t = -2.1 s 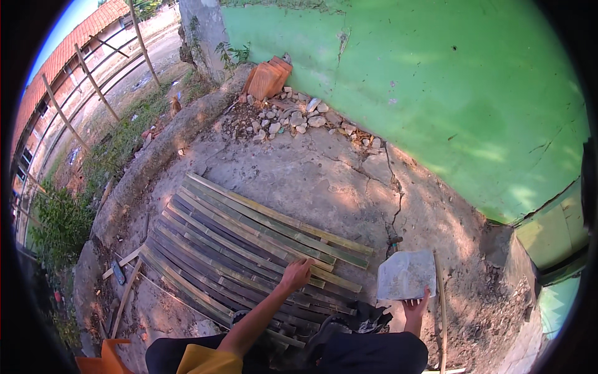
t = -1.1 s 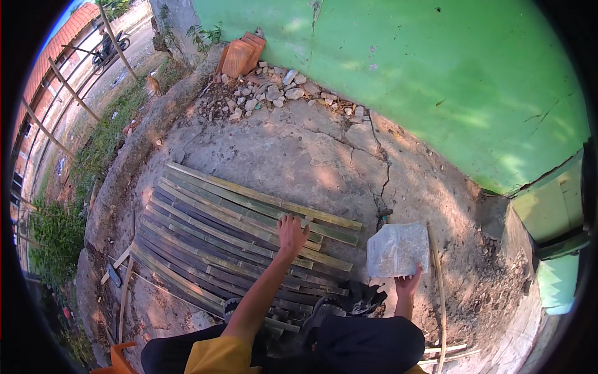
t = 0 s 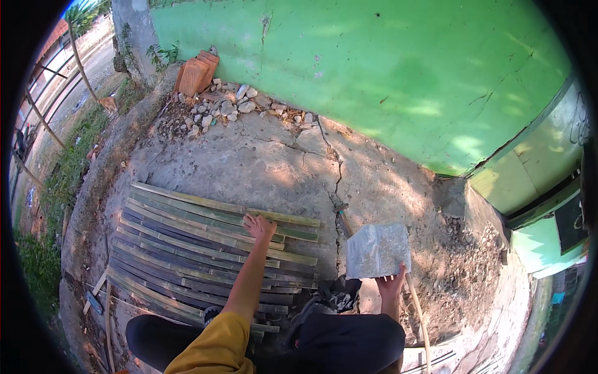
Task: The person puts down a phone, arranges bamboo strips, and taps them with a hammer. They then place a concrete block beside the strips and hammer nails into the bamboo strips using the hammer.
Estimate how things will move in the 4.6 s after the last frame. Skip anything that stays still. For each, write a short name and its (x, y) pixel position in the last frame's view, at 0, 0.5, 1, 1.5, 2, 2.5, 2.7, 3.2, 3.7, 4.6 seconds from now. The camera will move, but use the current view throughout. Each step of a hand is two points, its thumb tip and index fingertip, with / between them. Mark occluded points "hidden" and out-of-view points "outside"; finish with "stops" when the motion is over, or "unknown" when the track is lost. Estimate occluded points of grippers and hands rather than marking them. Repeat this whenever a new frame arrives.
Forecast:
pale grey concrete block: (378, 251) (339, 191) (297, 185) (287, 190) (284, 192) (276, 185) (275, 185) stops
right hand: (402, 261)/(392, 259) (363, 190)/(357, 191) (316, 174)/(312, 179) (305, 177)/(303, 186) (299, 172)/(299, 179) (287, 165)/(289, 158) (305, 186)/(301, 179) (298, 222)/(297, 220) (318, 207)/(314, 201) (276, 183)/(289, 167)

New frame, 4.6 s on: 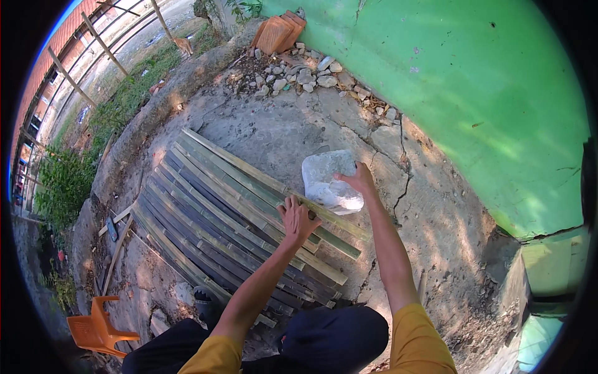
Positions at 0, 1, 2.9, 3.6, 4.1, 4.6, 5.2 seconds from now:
hammer with teal grip: hidden hidden (376, 253) (320, 236) (245, 226) (257, 229) (255, 228)
long yellow-green bamboo strip: (271, 183) (272, 181) (267, 181) (261, 178) stops
left hand: (317, 219)/(306, 213) (316, 218)/(309, 215) (315, 207)/(313, 200) (320, 207)/(317, 202) stops
right hand: (335, 175)/(355, 160) (336, 184)/(350, 176) (390, 261)/(399, 253) (379, 238)/(380, 241) (333, 243)/(339, 237) stops

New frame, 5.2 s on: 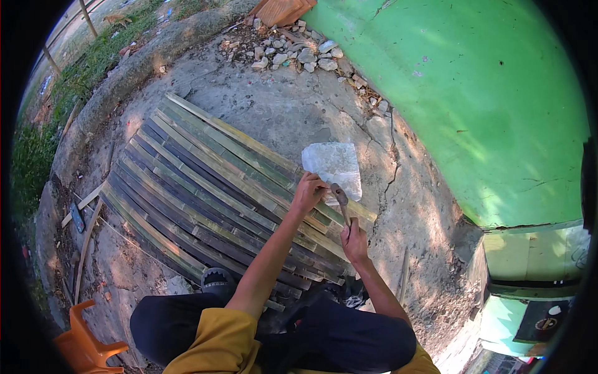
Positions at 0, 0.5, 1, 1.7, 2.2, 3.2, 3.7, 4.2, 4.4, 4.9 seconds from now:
hammer with teal grip: (346, 216) (346, 214) (347, 214) (343, 213) (343, 211) (344, 210) (342, 210) (357, 212) (377, 223) (386, 247)
long yellow-green bamboo strip: (268, 154) (268, 156) (268, 156) (269, 157) (269, 156) (267, 156) (268, 156) (269, 155) (269, 157) (281, 163)
right hand: (343, 224)/(348, 218) (344, 221)/(348, 216) (345, 221)/(349, 218) (345, 220)/(349, 215) (345, 220)/(349, 216) (344, 219)/(348, 214) (345, 219)/(349, 216) (355, 220)/(359, 218) (373, 227)/(375, 228) (384, 248)/(382, 251)

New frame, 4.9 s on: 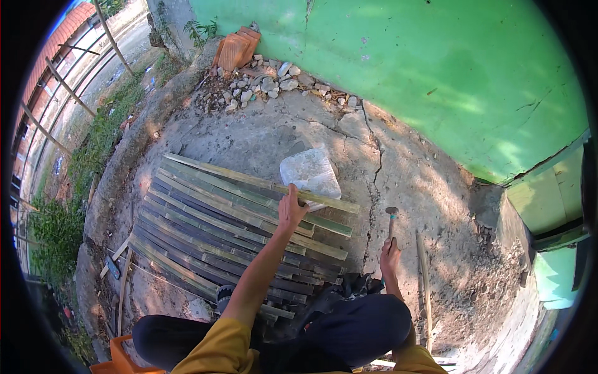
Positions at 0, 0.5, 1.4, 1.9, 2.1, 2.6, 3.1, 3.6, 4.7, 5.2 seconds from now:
pale grey concrete block: (310, 177) (310, 177) (308, 179) (321, 180) (323, 182) (324, 182) (326, 181) (326, 181) (332, 184) (324, 184)
hammer with teal grip: (390, 236) (378, 203) (310, 148) (348, 158) (353, 163) (363, 179) (364, 164) (366, 170) (368, 190) (346, 189)
right hand: (388, 237)/(388, 241) (368, 205)/(375, 206) (308, 159)/(315, 148) (336, 170)/(350, 160) (339, 175)/(355, 165) (342, 175)/(355, 178) (344, 169)/(362, 164) (348, 175)/(368, 168) (356, 185)/(364, 190) (344, 192)/(346, 186)

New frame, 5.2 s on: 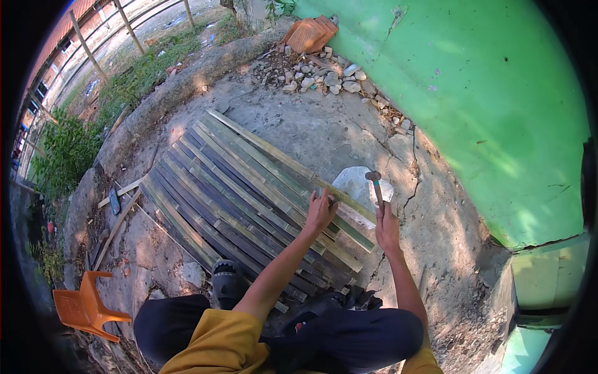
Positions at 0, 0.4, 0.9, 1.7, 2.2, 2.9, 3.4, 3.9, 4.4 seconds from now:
hammer with teal grip: (380, 204) (351, 213) (357, 215) (380, 201) (391, 216) (399, 194) (392, 196) (388, 204) (390, 190)
right hand: (378, 206)/(381, 202) (354, 220)/(357, 214) (357, 221)/(360, 218) (372, 206)/(381, 204) (370, 215)/(389, 207) (380, 194)/(395, 191) (374, 196)/(392, 190) (368, 207)/(388, 197) (371, 190)/(389, 185)

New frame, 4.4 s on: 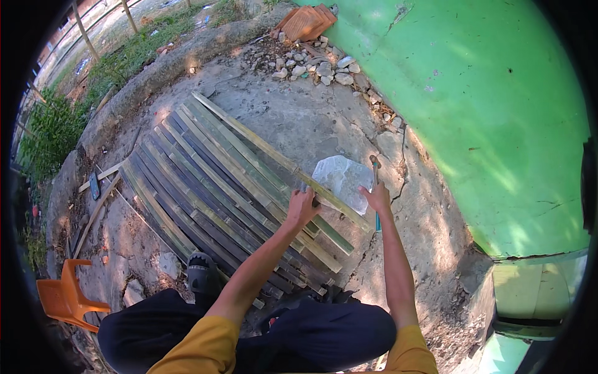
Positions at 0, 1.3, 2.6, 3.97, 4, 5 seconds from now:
pale grey concrete block: (343, 184) (345, 201) (342, 204) (344, 211) (344, 211) (344, 205)
hammer with teal grip: (377, 190) (380, 213) (356, 174) (361, 180) (361, 180) (342, 214)
right hand: (356, 188)/(375, 185) (358, 207)/(384, 208) (342, 181)/(354, 176) (345, 186)/(359, 181) (345, 186)/(359, 182) (340, 217)/(345, 212)

